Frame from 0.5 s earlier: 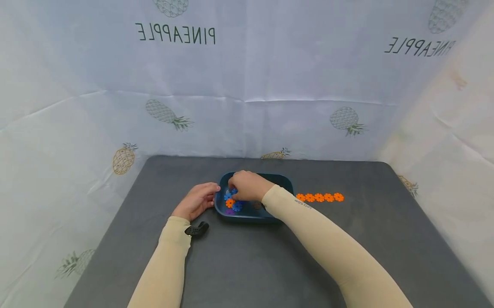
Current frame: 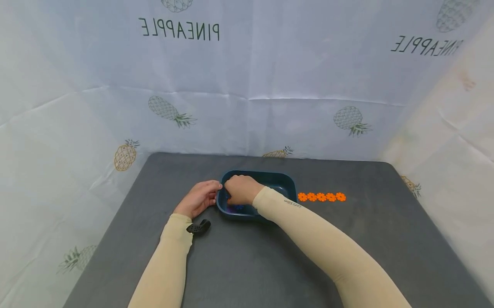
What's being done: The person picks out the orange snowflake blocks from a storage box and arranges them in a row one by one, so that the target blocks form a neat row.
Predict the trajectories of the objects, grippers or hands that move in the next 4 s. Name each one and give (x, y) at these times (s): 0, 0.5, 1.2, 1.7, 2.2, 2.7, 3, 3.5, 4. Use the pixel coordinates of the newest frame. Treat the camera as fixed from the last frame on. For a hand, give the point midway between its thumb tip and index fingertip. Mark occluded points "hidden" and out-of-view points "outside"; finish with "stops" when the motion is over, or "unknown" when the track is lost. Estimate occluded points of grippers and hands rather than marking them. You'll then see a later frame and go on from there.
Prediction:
orange snowflake block: hidden hidden (231, 189) (235, 181) (258, 177) (308, 180) (332, 186) (349, 191) (350, 193)
right hand: (227, 202) (227, 202) (228, 195) (231, 187) (256, 180) (309, 182) (333, 188) (350, 193) (352, 194)

